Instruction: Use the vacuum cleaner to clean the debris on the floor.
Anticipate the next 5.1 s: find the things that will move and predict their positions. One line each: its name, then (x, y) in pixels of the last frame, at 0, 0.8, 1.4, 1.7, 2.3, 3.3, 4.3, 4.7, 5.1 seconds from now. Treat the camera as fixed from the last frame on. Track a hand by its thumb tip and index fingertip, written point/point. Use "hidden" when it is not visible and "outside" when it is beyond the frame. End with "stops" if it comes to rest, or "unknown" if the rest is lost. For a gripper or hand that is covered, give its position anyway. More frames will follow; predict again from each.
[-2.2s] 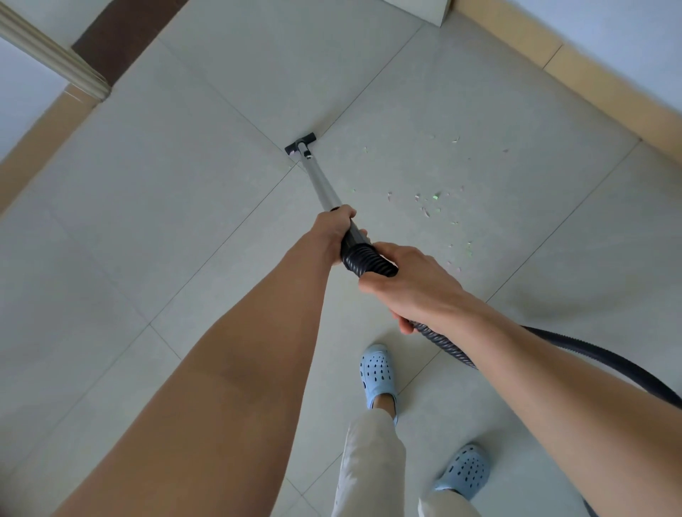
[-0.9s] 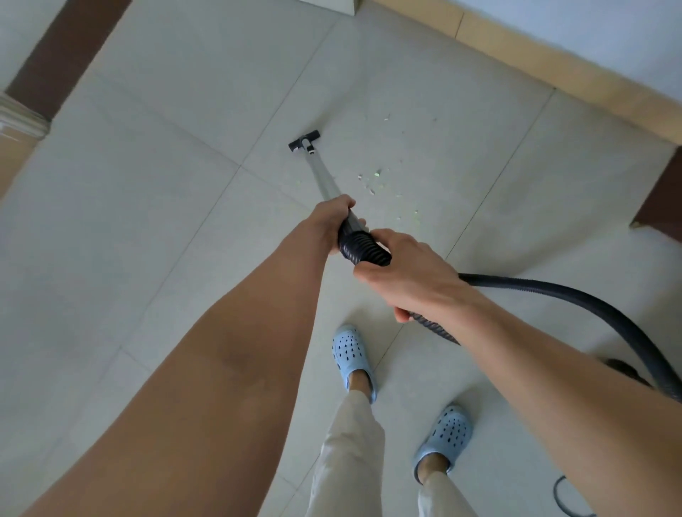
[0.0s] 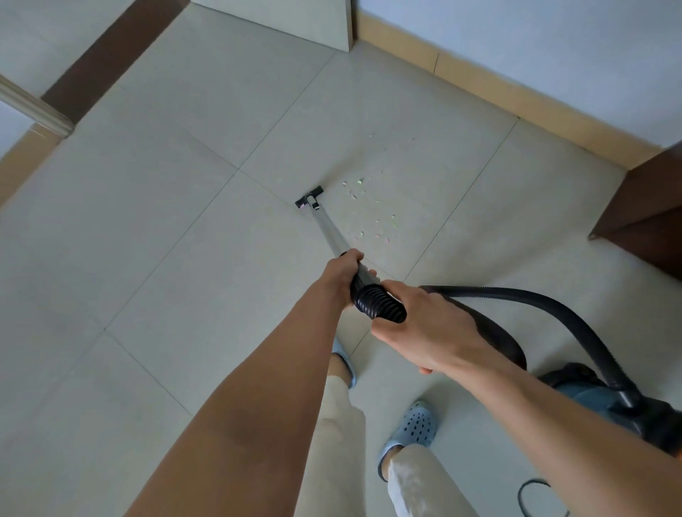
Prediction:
vacuum tube with black hose and floor nozzle: (364, 285) (391, 146) (432, 150) (443, 152) (464, 191) (451, 249) (389, 297) (396, 317) (408, 364)
left hand: (365, 259)/(365, 265) (393, 137)/(390, 144) (434, 141)/(432, 151) (446, 143)/(443, 155) (468, 179)/(461, 189) (457, 230)/(444, 238) (395, 272)/(388, 278) (404, 289)/(399, 297) (418, 330)/(413, 341)
right hand: (378, 317)/(375, 296) (399, 151)/(408, 135) (443, 158)/(452, 146) (454, 163)/(459, 156) (474, 209)/(473, 203) (460, 280)/(452, 267) (396, 339)/(389, 323) (403, 365)/(397, 340) (412, 423)/(413, 395)

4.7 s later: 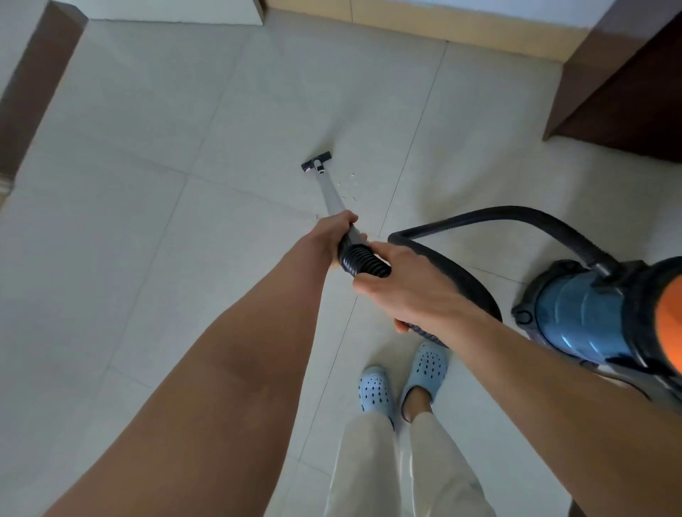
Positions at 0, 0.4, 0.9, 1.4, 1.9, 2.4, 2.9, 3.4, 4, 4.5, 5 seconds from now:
vacuum tube with black hose and floor nozzle: (352, 244) (373, 283) (394, 345) (381, 386) (344, 343) (324, 322) (361, 412) (333, 426) (322, 444) outside outside
left hand: (358, 221)/(356, 230) (380, 254)/(378, 265) (398, 308)/(398, 320) (386, 344)/(378, 342) (352, 307)/(345, 308) (332, 291)/(327, 296) (366, 367)/(362, 369) (338, 380)/(332, 380) (324, 396)/(325, 394) (362, 466)/(356, 456) outside
right hand: (360, 278)/(352, 260) (381, 328)/(381, 306) (408, 406)/(405, 384) (392, 461)/(383, 450) (347, 399)/(340, 385) (328, 371)/(320, 358) (375, 486)/(366, 471) (346, 504)/(333, 487) outside/(320, 488) outside outside

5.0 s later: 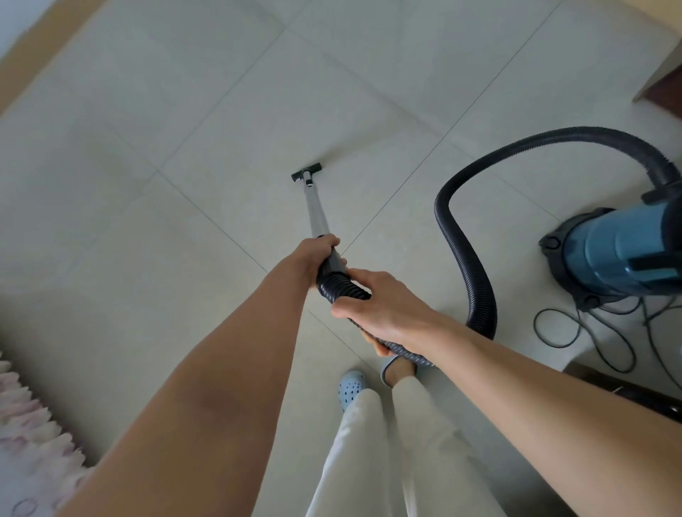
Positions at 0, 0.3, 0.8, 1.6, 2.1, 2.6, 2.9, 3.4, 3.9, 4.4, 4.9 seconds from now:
vacuum tube with black hose and floor nozzle: (330, 269) (300, 302) (323, 367) (357, 407) (397, 319) (454, 217) (468, 157) (456, 4) outside outside (639, 37)
left hand: (340, 244)/(337, 253) (310, 273)/(309, 283) (329, 330)/(329, 337) (368, 362)/(365, 367) (409, 289)/(404, 298) (467, 194)/(455, 211) (474, 153)/(466, 157) (461, 19)/(456, 18) outside outside/(525, 1) (633, 52)/(625, 57)
right hand: (338, 309)/(328, 283) (299, 348)/(295, 325) (332, 430)/(321, 393) (367, 500)/(354, 461) (402, 379)/(391, 353) (468, 248)/(455, 234) (482, 172)/(471, 170) outside/(453, 1) outside outside (674, 22)/(660, 22)

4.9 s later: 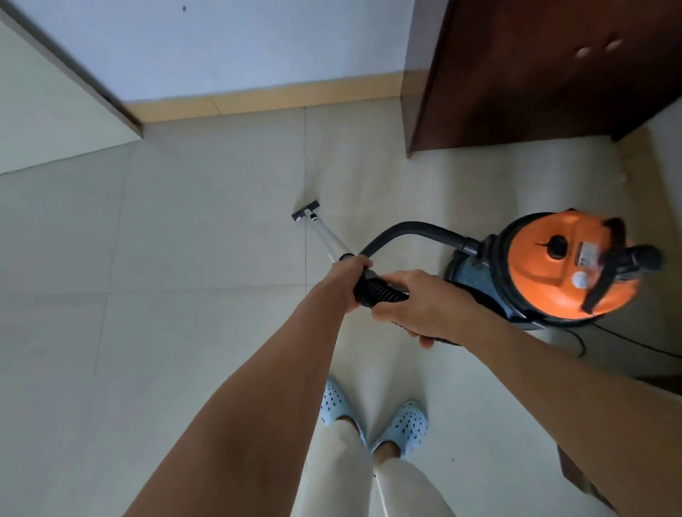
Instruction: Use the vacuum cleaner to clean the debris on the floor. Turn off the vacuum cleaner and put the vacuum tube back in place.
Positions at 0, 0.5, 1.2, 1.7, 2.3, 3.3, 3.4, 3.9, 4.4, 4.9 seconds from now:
vacuum tube with black hose and floor nozzle: (365, 284) (461, 286) (464, 270) (461, 274) (466, 268) (498, 256) (506, 256) (551, 258) (624, 273) outside
orange and blue vacuum canister: (543, 269) (543, 269) (543, 269) (543, 269) (543, 269) (568, 258) (576, 257) (632, 266) outside outside
left hand: (372, 269)/(370, 271) (461, 272)/(452, 273) (479, 263)/(457, 263) (478, 268)/(446, 264) (484, 265)/(463, 261) (518, 251)/(501, 251) (526, 251)/(507, 251) (576, 252)/(552, 254) (657, 271)/(626, 269) outside
right hand: (376, 309)/(368, 293) (482, 306)/(472, 292) (549, 271)/(565, 246) (551, 280)/(561, 253) (619, 245)/(627, 262) (655, 255)/(653, 260) (661, 254)/(663, 257) outside outside outside

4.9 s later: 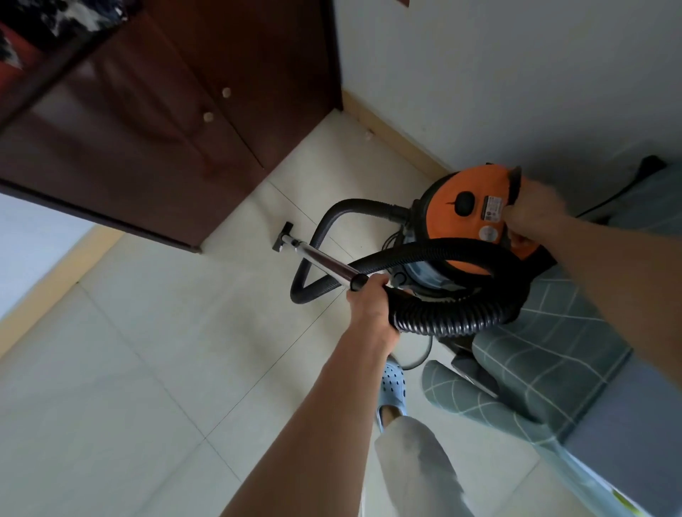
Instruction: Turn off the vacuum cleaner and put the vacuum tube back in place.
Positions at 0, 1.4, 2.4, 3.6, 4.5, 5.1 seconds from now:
vacuum tube with black hose and floor nozzle: (375, 293) (537, 72) (569, 81) (645, 89) (654, 105) (656, 102)
orange and blue vacuum canister: (471, 226) (496, 230) stops
left hand: (392, 281)/(382, 282) (543, 71)/(535, 99) (561, 70)/(554, 102) (642, 69)/(644, 105) (653, 84)/(638, 118) (654, 85)/(639, 111)
right hand: (497, 205)/(506, 211) (576, 16)/(565, 19) (612, 45)/(618, 33) outside outside outside

